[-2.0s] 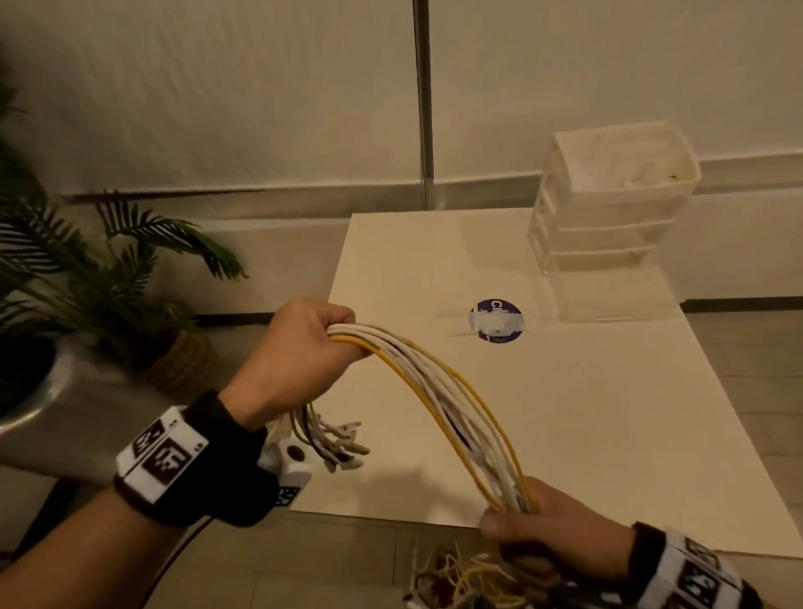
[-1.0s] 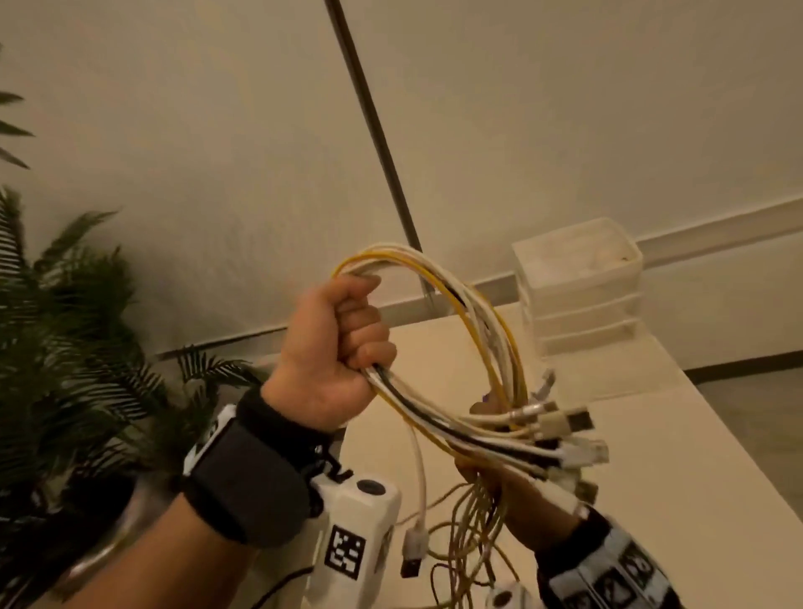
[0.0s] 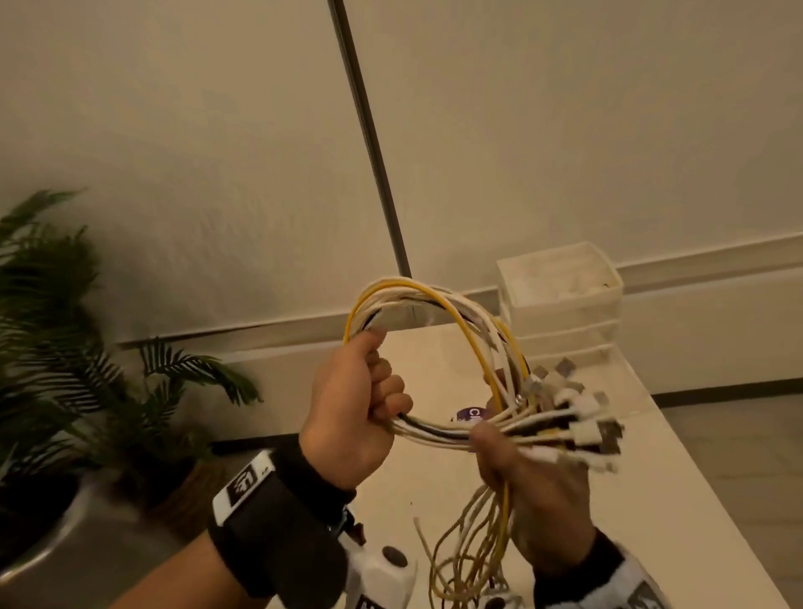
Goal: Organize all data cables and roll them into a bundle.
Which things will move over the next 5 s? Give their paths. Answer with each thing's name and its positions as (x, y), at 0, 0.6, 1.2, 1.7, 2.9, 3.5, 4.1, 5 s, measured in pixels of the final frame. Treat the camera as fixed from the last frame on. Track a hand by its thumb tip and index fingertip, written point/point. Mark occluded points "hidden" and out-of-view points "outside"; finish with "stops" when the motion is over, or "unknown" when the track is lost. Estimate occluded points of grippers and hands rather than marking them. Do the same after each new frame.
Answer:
bundle of white, yellow and black data cables: hidden (420, 472) (430, 575) (421, 551) (388, 494) (390, 426) (390, 434) (370, 390)

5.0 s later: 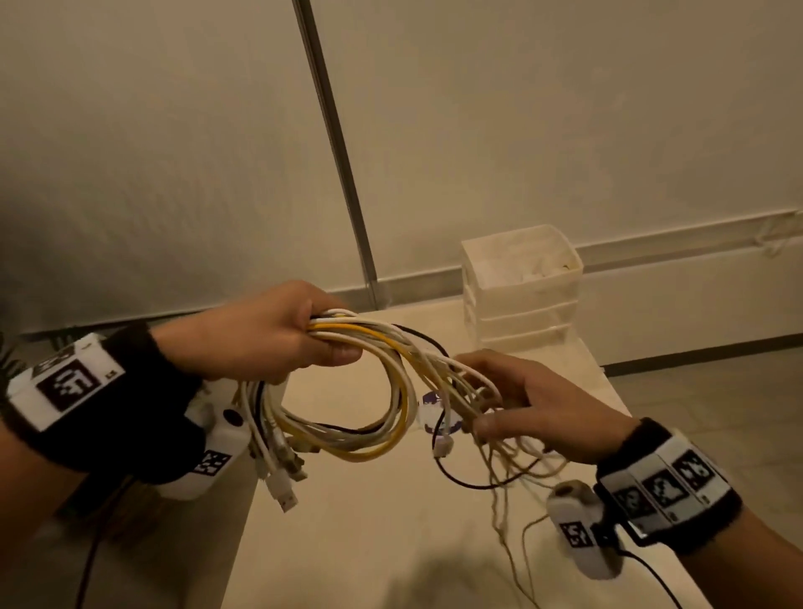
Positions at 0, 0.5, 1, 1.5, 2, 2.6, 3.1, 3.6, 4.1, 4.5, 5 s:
bundle of white, yellow and black data cables: (351, 389) (350, 395) (329, 343) (337, 351) (350, 395) (350, 393) (362, 344) (369, 305) (401, 321) (382, 357) (404, 450)
left hand: (364, 353)/(343, 362) (361, 355)/(341, 365) (322, 284)/(320, 298) (325, 295)/(320, 310) (370, 344)/(362, 361) (330, 322)/(322, 331) (314, 258)/(298, 281) (324, 211)/(308, 235) (317, 289)/(320, 321) (322, 348)/(364, 360) (397, 395)/(355, 263)
right hand: (470, 433)/(440, 379) (397, 410)/(382, 385) (432, 447)/(417, 436) (441, 494)/(451, 502) (378, 416)/(371, 395) (412, 416)/(391, 390) (455, 487)/(383, 406) (376, 454)/(379, 456) (391, 420)/(392, 353) (349, 420)/(357, 394) (417, 425)/(421, 424)

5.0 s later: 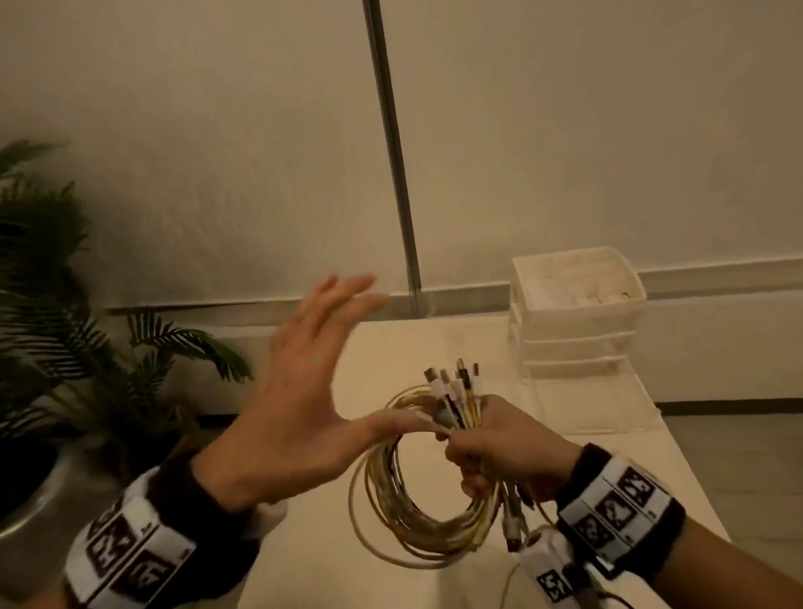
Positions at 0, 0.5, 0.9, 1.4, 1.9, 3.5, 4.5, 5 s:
bundle of white, yellow and black data cables: (433, 477) (445, 523) (441, 542) (433, 529) (423, 465) (493, 440) (467, 392) (474, 429)
left hand: (432, 428)/(403, 287) (439, 529)/(497, 372) (444, 536)/(482, 444) (436, 506)/(446, 452) (418, 422)/(410, 415) (460, 389)/(456, 387) (435, 349)/(428, 359) (427, 404)/(448, 381)
right hand: (449, 453)/(453, 453) (422, 507)/(415, 484) (439, 526)/(432, 478) (450, 488)/(451, 489) (493, 427)/(479, 428) unknown

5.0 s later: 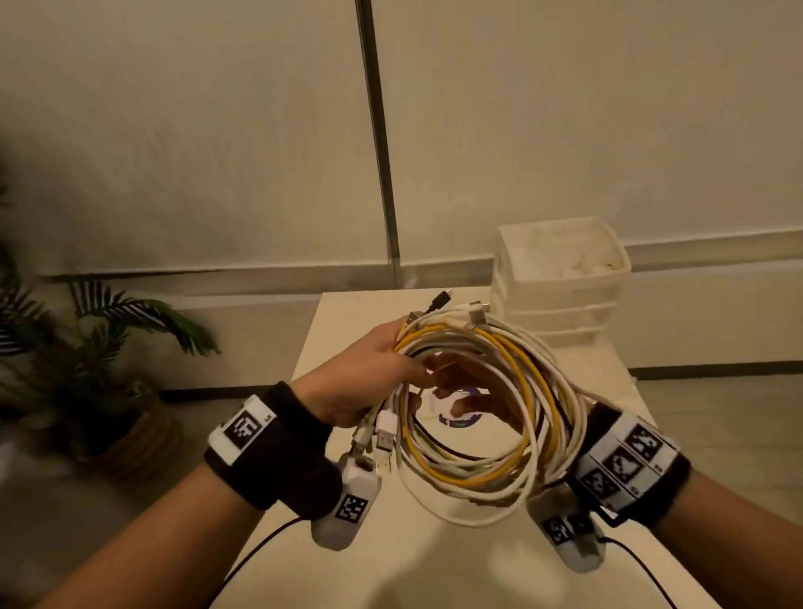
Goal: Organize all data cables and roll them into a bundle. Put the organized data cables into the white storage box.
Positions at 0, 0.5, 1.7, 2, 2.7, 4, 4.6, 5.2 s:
bundle of white, yellow and black data cables: (483, 408) (497, 432) (456, 381) (503, 400) (583, 357) (559, 358) stops
left hand: (430, 381)/(453, 356) (456, 380)/(463, 390) (425, 363)/(431, 370) (480, 378)/(482, 382) (564, 352)/(566, 361) (544, 340)/(514, 350) (569, 363)/(554, 362) (562, 360)/(545, 364)
right hand: (457, 367)/(455, 389) (490, 379)/(470, 371) (502, 433)/(481, 403) (558, 410)/(531, 418) (612, 358)/(606, 363) (582, 350)/(596, 360) (584, 373)/(587, 365) (604, 387)/(589, 379)

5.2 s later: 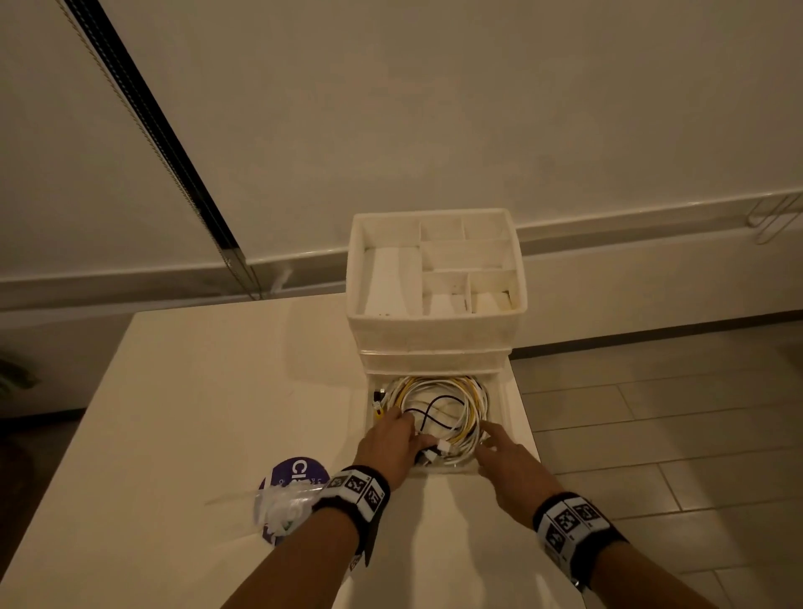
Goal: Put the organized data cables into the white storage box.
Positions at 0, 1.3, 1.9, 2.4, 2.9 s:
bundle of white, yellow and black data cables: (433, 421) (433, 419) (433, 419) (431, 405) (431, 392)
clear plastic storage box drawer: (439, 423) (439, 423) (438, 427) (433, 412) (434, 402)
left hand: (435, 432)/(411, 440) (373, 434)/(378, 429) (373, 403)/(375, 366) (347, 418)/(357, 364) (391, 428)/(370, 361)
right hand: (489, 471)/(471, 457) (516, 455)/(492, 388) (494, 393)/(489, 354) (512, 416)/(498, 352) (490, 416)/(490, 353)

